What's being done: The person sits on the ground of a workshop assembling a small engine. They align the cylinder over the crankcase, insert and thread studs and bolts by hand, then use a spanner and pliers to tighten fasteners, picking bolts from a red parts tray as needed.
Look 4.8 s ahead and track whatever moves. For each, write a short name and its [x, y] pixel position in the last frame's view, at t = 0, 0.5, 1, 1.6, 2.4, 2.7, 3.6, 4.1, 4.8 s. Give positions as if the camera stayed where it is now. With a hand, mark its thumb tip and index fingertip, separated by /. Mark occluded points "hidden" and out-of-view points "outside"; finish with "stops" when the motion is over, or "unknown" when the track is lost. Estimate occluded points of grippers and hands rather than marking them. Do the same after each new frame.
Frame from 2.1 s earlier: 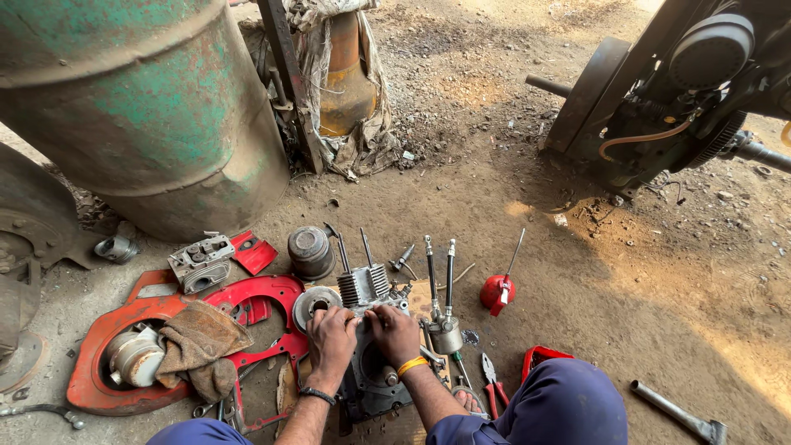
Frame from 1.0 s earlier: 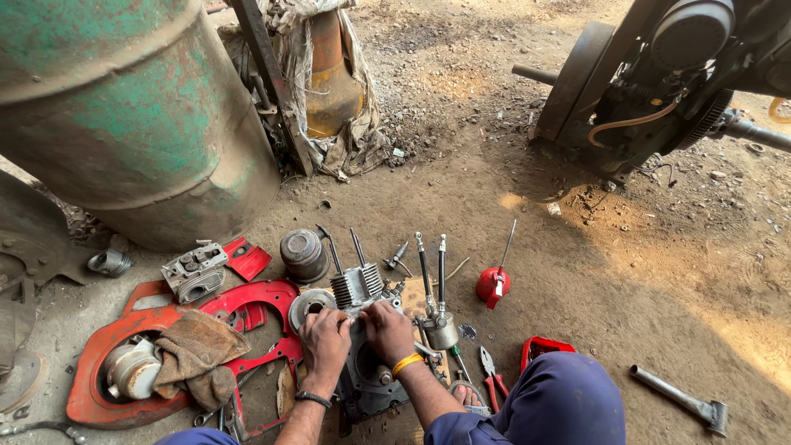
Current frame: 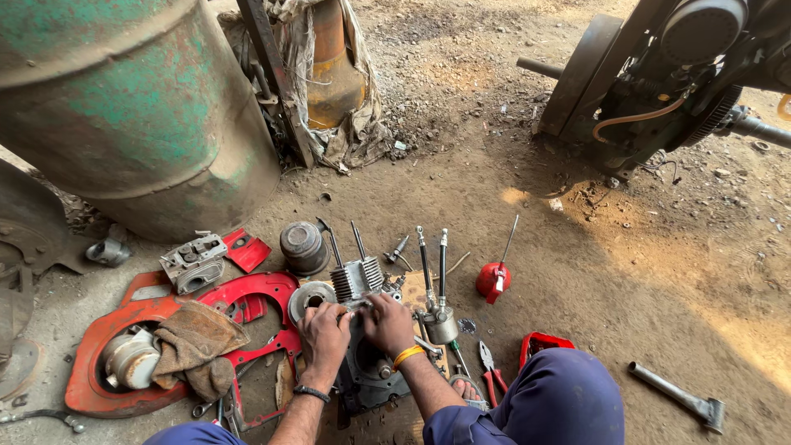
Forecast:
long steel spanner: hidden hidden hidden hidden hidden hidden hidden [356, 302] [364, 343]
left hand: [350, 315]/[343, 311] [350, 315]/[343, 313] [351, 315]/[344, 312] [355, 322]/[343, 308] [417, 410]/[414, 372] [408, 399]/[404, 372] [347, 352]/[338, 352] [348, 316]/[354, 321] [365, 350]/[377, 359]
right hand: [362, 309]/[364, 297] [365, 308]/[364, 303] [367, 309]/[362, 305] [359, 304]/[371, 308] [357, 307]/[372, 312] [357, 307]/[369, 311] [358, 304]/[368, 304] [357, 263]/[352, 265] [362, 315]/[355, 311]

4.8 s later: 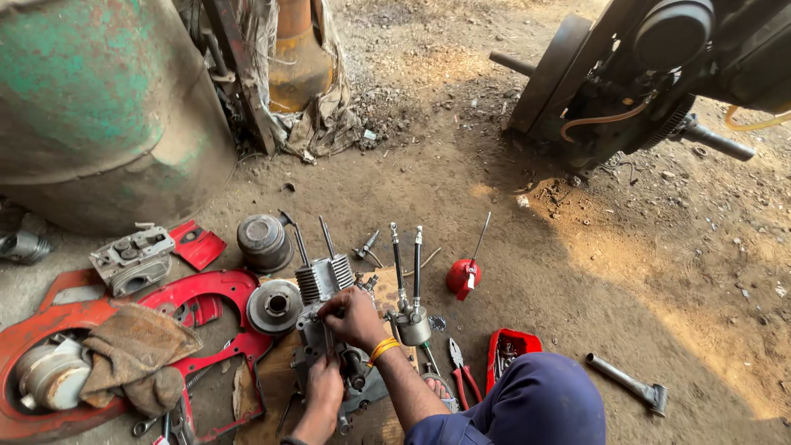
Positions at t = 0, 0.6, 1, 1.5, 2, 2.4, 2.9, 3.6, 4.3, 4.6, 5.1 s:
long steel spanner: [330, 346] [335, 336] [330, 336] [317, 328] [313, 314] [309, 326] [333, 361] [308, 356] [290, 324] [317, 310] [312, 364]
left hand: [331, 353]/[344, 361] [335, 338]/[348, 358] [327, 344]/[335, 354] [316, 333]/[315, 338] [309, 307]/[295, 303] [305, 329]/[297, 347] [329, 347]/[340, 365] [282, 351]/[291, 378] [241, 290]/[259, 304] [325, 312]/[306, 321] [301, 369]/[304, 375]
right hand: [329, 318]/[322, 313] [333, 309]/[329, 303] [338, 307]/[334, 307] [337, 310]/[339, 303] [336, 313]/[338, 304] [335, 307]/[337, 303] [331, 307]/[336, 303] [337, 310]/[339, 305] [346, 304]/[346, 294] [359, 292]/[358, 282] [326, 316]/[327, 305]

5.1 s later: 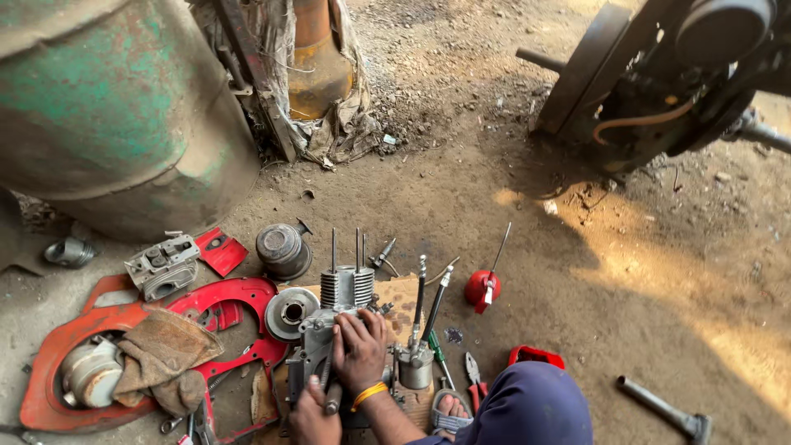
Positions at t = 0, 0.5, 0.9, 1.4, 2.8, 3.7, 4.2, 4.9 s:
grey engine block with finned cylinder: [341, 352] [340, 353] [341, 353] [341, 357] [329, 375] stops
long steel spanner: [326, 372] [305, 347] [310, 338] [316, 341] [310, 376] [318, 383] [309, 388] [306, 385]
left hand: [315, 377]/[319, 382] [303, 343]/[288, 369] [319, 330]/[298, 362] [320, 332]/[307, 363] [305, 372]/[296, 399] [316, 388]/[323, 407] [309, 388]/[300, 427] [306, 386]/[292, 418]
right hand: [336, 329]/[338, 317] [331, 331]/[341, 313] [306, 374]/[324, 391] [298, 389]/[333, 398] [340, 414]/[349, 378] [339, 416]/[349, 381] stops

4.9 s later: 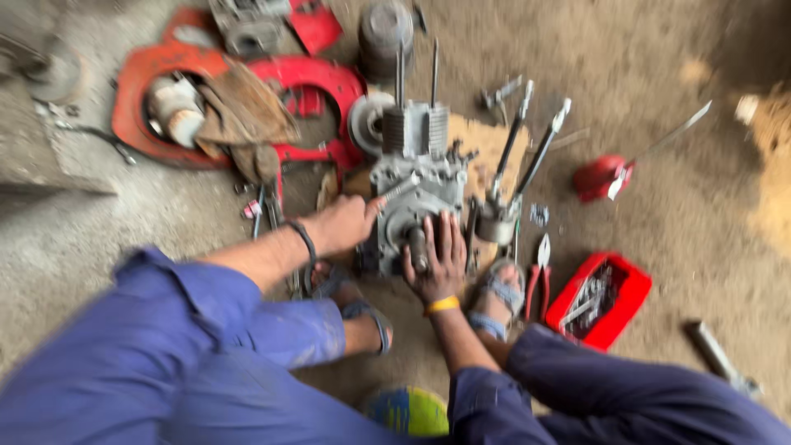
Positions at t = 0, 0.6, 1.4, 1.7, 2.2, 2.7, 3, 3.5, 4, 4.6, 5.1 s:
long steel spanner: [381, 200] [386, 203] [217, 144] [160, 187] [152, 160] [196, 149] [220, 149] [345, 180] [366, 173] [369, 163] [396, 194]
left hand: [382, 201]/[358, 225] [384, 201]/[387, 232] [206, 198]/[270, 253] [150, 216]/[212, 266] [153, 192]/[209, 251] [203, 189]/[241, 249] [220, 181]/[248, 232] [349, 179]/[363, 188] [372, 176]/[383, 188] [371, 168]/[383, 181] [395, 196]/[401, 207]
right hand: [409, 245]/[427, 218] [414, 241]/[430, 211] [555, 150]/[517, 142] [463, 210]/[459, 215] [432, 229]/[435, 250] [432, 233]/[426, 254] [538, 193]/[512, 194] [423, 177]/[427, 154] [422, 175]/[420, 152] [418, 161]/[428, 160] [420, 153]/[420, 153]

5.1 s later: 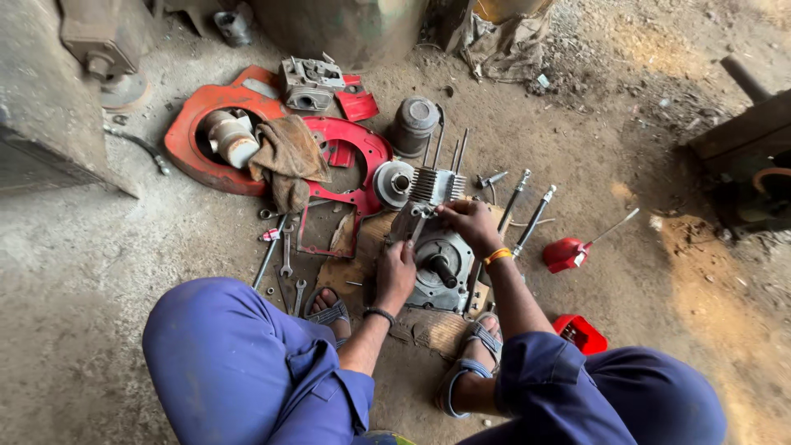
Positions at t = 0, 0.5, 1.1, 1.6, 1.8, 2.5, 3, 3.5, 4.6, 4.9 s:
long steel spanner: [412, 240] [405, 242] [366, 211] [454, 201] [438, 188] [360, 249] [365, 255] [362, 250] [373, 232] [364, 245]
left hand: [411, 242]/[411, 253] [407, 245]/[400, 262] [341, 179]/[339, 194] [471, 203]/[458, 204] [444, 159]/[442, 182] [365, 227]/[369, 224] [357, 240]/[366, 239] [350, 243]/[365, 238] [340, 213]/[366, 208] [348, 239]/[363, 235]
right hand: [440, 209]/[438, 210] [429, 213]/[432, 210] [428, 215]/[434, 213] [422, 218]/[443, 203] [430, 218]/[438, 211] [411, 242]/[417, 223] [406, 238]/[425, 212] [410, 246]/[425, 209] [411, 242]/[422, 218] [411, 243]/[422, 215]

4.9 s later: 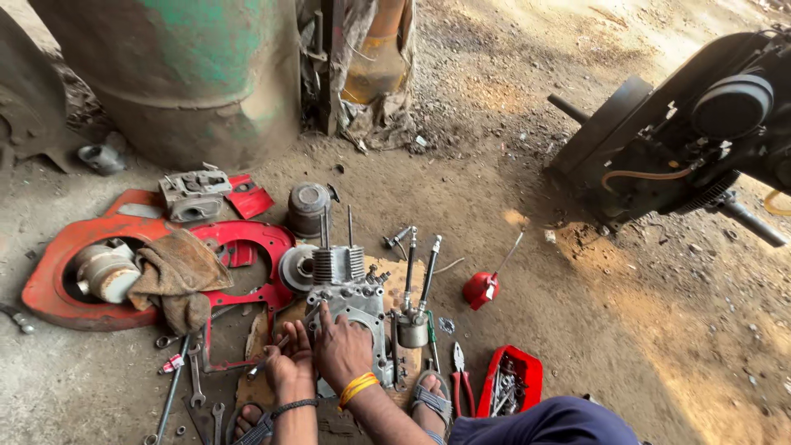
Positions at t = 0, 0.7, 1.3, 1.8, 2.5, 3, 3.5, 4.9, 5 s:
long steel spanner: [282, 342] [278, 338] [280, 340] [288, 341] [287, 340] [286, 339] [280, 283] [289, 273] [365, 267]
left hand: [262, 342]/[278, 332] [256, 340]/[275, 330] [262, 342]/[279, 334] [263, 349]/[278, 338] [378, 254]/[375, 258] [261, 334]/[269, 329] [299, 273]/[292, 260] [311, 271]/[315, 257] [359, 256]/[357, 262]
right hand: [319, 330]/[326, 298] [320, 331]/[334, 295] [320, 329]/[333, 293] [321, 334]/[334, 294] [320, 331]/[324, 316] [319, 339]/[326, 295] [321, 334]/[329, 298] [323, 334]/[329, 305] [320, 332]/[326, 327]

